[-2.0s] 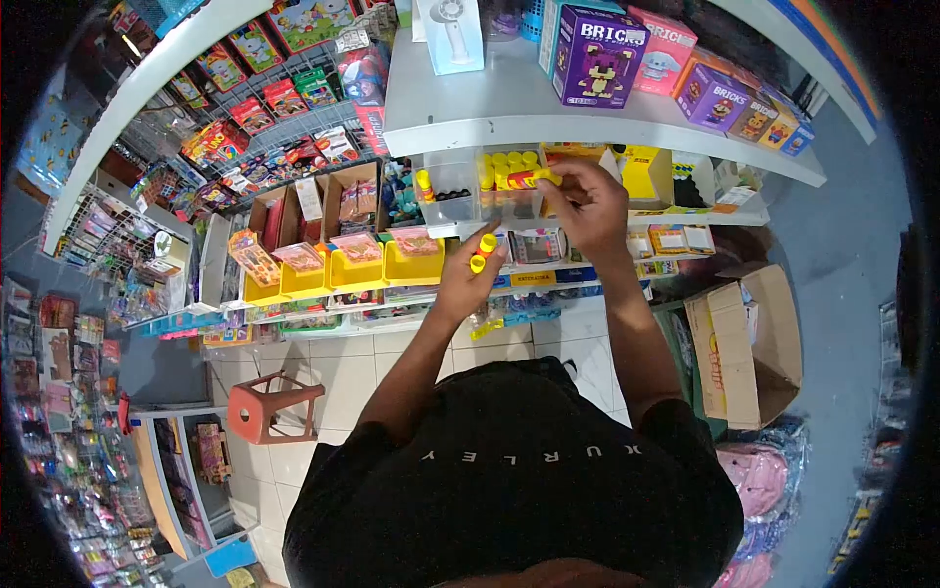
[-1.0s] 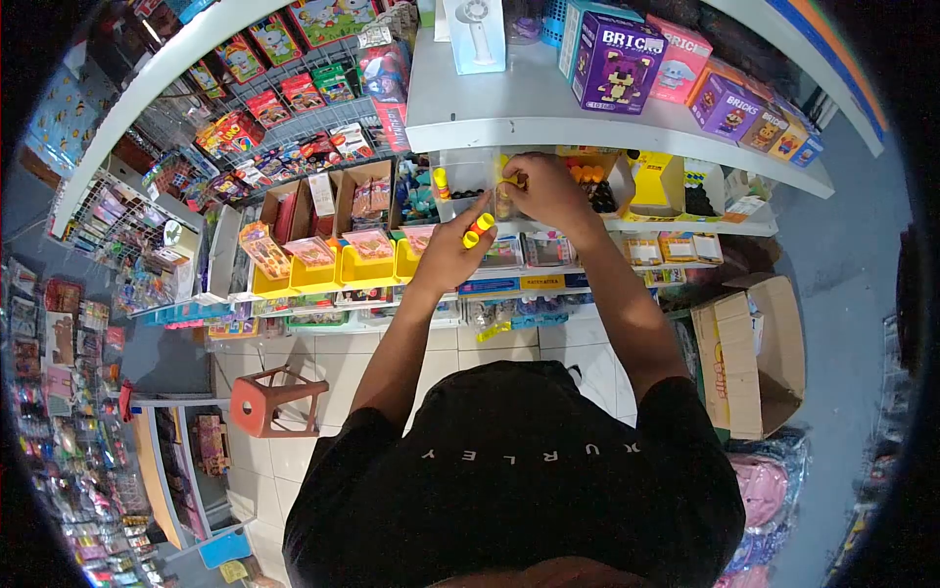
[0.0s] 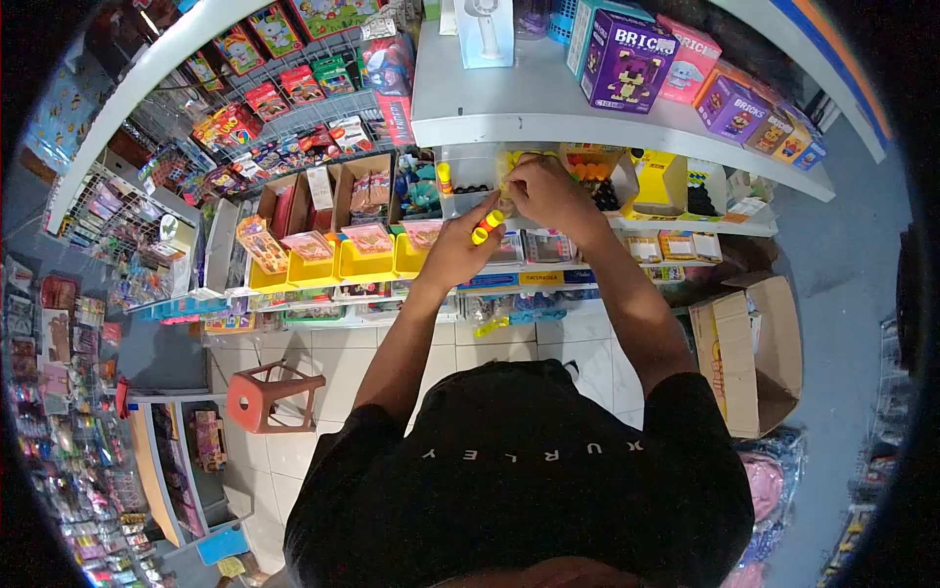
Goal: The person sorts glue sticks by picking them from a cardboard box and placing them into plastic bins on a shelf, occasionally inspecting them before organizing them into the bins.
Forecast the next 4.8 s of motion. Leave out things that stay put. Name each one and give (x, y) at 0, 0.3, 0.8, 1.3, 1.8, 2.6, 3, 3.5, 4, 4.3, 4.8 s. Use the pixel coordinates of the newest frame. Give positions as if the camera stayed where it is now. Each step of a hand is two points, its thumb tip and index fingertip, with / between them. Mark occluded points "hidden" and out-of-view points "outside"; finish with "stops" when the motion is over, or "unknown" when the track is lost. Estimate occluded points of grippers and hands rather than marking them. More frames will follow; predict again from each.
yellow glue stick: (492, 220) (482, 232) (481, 225) (493, 218) (483, 172) (461, 175) (452, 177) (451, 178) (460, 177) stops
yellow glue stick: (479, 235) (478, 270) (484, 266) (479, 272) (433, 224) (439, 227) (441, 229) (439, 228) (432, 227) (433, 228) (434, 256)
left hand: (502, 230)/(496, 192) (488, 229)/(498, 210) (463, 210)/(494, 199) (461, 220)/(483, 204) (452, 214)/(443, 191) (451, 227)/(448, 189) (452, 228)/(451, 190) (455, 219)/(450, 187) (455, 222)/(437, 196) (455, 225)/(443, 201) (396, 228)/(436, 212)
right hand: (514, 187)/(514, 185) (514, 186)/(512, 177) (505, 256)/(507, 235) (520, 221)/(514, 208) (497, 173)/(498, 155) (444, 155)/(447, 133) (460, 167)/(458, 170) (461, 172)/(458, 166) (482, 204)/(472, 195) (486, 207)/(471, 196) (479, 242)/(484, 232)

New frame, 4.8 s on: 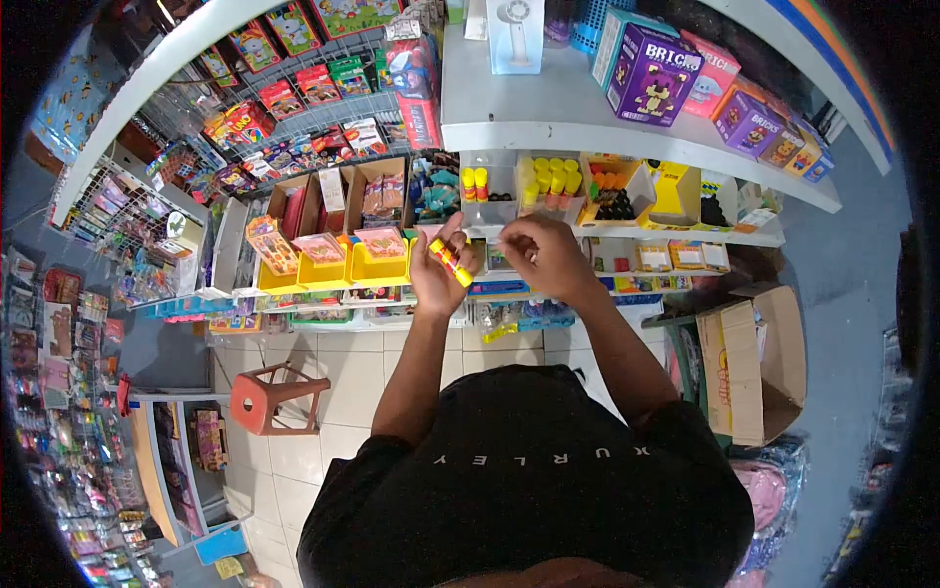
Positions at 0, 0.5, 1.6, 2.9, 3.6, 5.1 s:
yellow glue stick: (451, 262) (495, 256) (496, 181) (494, 187) (482, 190) hidden
left hand: (418, 232)/(459, 218) (466, 232)/(485, 239) (489, 223)/(465, 179) (490, 226)/(466, 185) (491, 289)/(461, 260) (704, 429)/(702, 416)
right hand: (503, 249)/(508, 239) (525, 274)/(530, 261) (501, 179)/(492, 169) (493, 159)/(488, 143) (582, 366)/(585, 363) (724, 422)/(723, 418)

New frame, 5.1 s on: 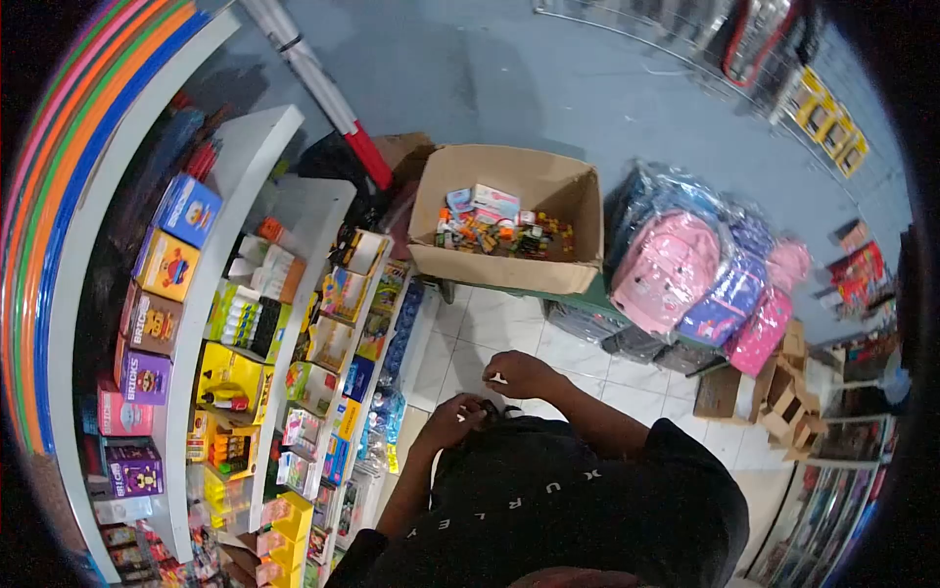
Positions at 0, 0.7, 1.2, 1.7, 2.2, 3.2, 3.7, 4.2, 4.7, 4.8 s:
yellow glue stick: hidden (491, 271) (491, 271) (491, 271) (491, 271) (491, 271) (484, 266) (455, 286) (408, 318) (408, 351)
red highlighter marker: hidden hidden hidden hidden hidden hidden hidden hidden (425, 315) (431, 357)
red highlighter marker: hidden hidden (516, 281) (516, 281) (516, 281) hidden hidden hidden (427, 304) (431, 342)
left hand: (485, 415)/(478, 400) (418, 372)/(413, 363) (455, 307)/(449, 306) (483, 313)/(476, 312) (486, 322)/(478, 320) (483, 320)/(475, 323) (477, 325)/(470, 329) (449, 323)/(440, 323) (393, 333)/(397, 328) (393, 346)/(408, 331)
right hand: (491, 385)/(490, 380) (450, 312)/(449, 308) (550, 270)/(552, 265) (527, 259)/(531, 255) (534, 277)/(537, 273) (513, 278)/(513, 274) (481, 272)/(480, 267) (505, 249)/(502, 240) (430, 327)/(414, 318) (438, 368)/(418, 358)

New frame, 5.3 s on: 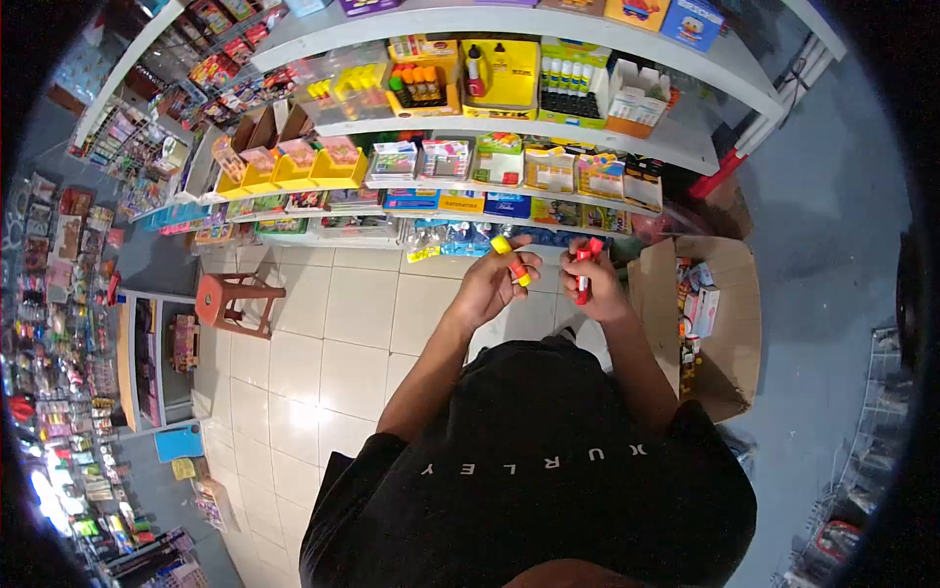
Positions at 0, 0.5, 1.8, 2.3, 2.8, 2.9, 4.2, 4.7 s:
yellow glue stick: (511, 260) (477, 248) (398, 138) (310, 119) (322, 87) (327, 91) (341, 89) (343, 92)
red highlighter marker: (583, 279) (537, 276) (418, 105) (302, 97) (307, 81) (312, 82) (327, 76) (325, 74)
red highlighter marker: (590, 250) (529, 260) (435, 117) (320, 106) (321, 85) (326, 86) hidden hidden
left hand: (506, 244)/(528, 240) (489, 258)/(490, 243) (387, 146)/(375, 107) (298, 138)/(281, 104) (307, 125)/(295, 88) (313, 125)/(304, 89) unknown
right hand: (570, 263)/(573, 251) (533, 237)/(520, 234) (393, 115)/(403, 108) (290, 112)/(297, 101) (304, 86)/(309, 76) (310, 88)/(314, 79) (326, 83)/(332, 74) (333, 74)/(334, 56)

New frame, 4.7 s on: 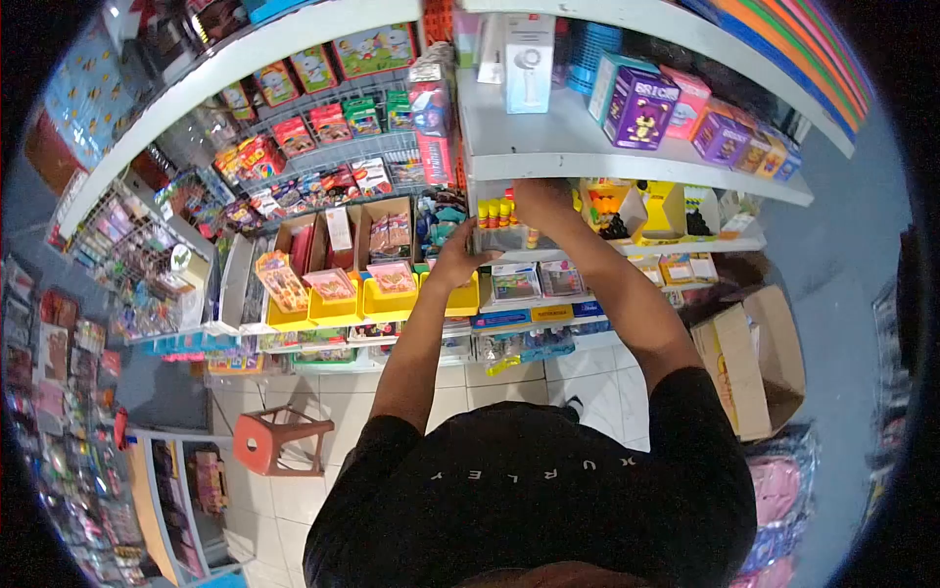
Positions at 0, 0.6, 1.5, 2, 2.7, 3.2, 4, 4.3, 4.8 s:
red highlighter marker: (510, 193) (517, 187) (569, 267) (561, 294) (589, 252) (620, 235) (629, 224) (614, 242) (615, 262)
red highlighter marker: hidden hidden (572, 287) (555, 329) (606, 272) (629, 248) (672, 254) (659, 247) (640, 254)
left hand: (497, 255)/(478, 220) (495, 256)/(478, 219) (496, 261)/(459, 226) (547, 314)/(555, 315) (591, 265)/(600, 270) (622, 247)/(629, 253) (635, 236)/(637, 235) (620, 252)/(621, 251) (621, 274)/(623, 274)
right hand: (525, 196)/(520, 171) (531, 203)/(526, 188) (581, 237)/(564, 245) (550, 287)/(536, 290) (619, 249)/(613, 250) (644, 232)/(637, 232) (684, 262)/(662, 228) (665, 237)/(662, 221) (649, 240)/(639, 235)

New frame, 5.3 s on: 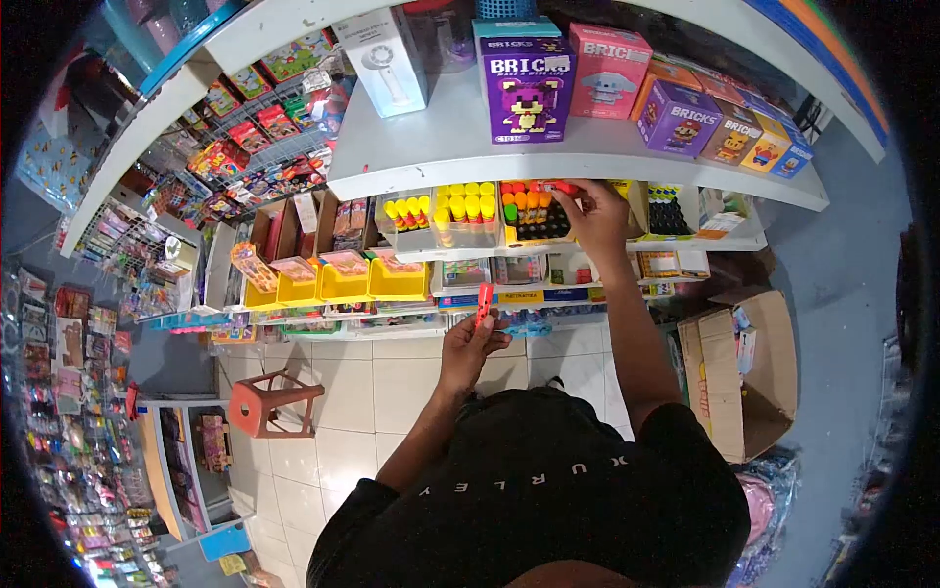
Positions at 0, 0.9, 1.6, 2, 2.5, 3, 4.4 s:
red highlighter marker: (483, 304) (461, 314) (470, 311) (474, 307) (474, 297) (474, 293) (467, 283)
red highlighter marker: (562, 187) (532, 194) (541, 193) (531, 189) (531, 192) (532, 195) (544, 197)
left hand: (487, 319)/(497, 313) (466, 329)/(476, 324) (474, 325)/(484, 321) (478, 321)/(489, 318) (478, 312)/(488, 307) (476, 309)/(486, 304) (469, 302)/(485, 297)
right hand: (558, 194)/(564, 181) (537, 188)/(537, 183) (539, 192)/(537, 184) (533, 187)/(535, 179) (532, 183)/(536, 175) (535, 184)/(539, 180) (539, 247)/(531, 235)

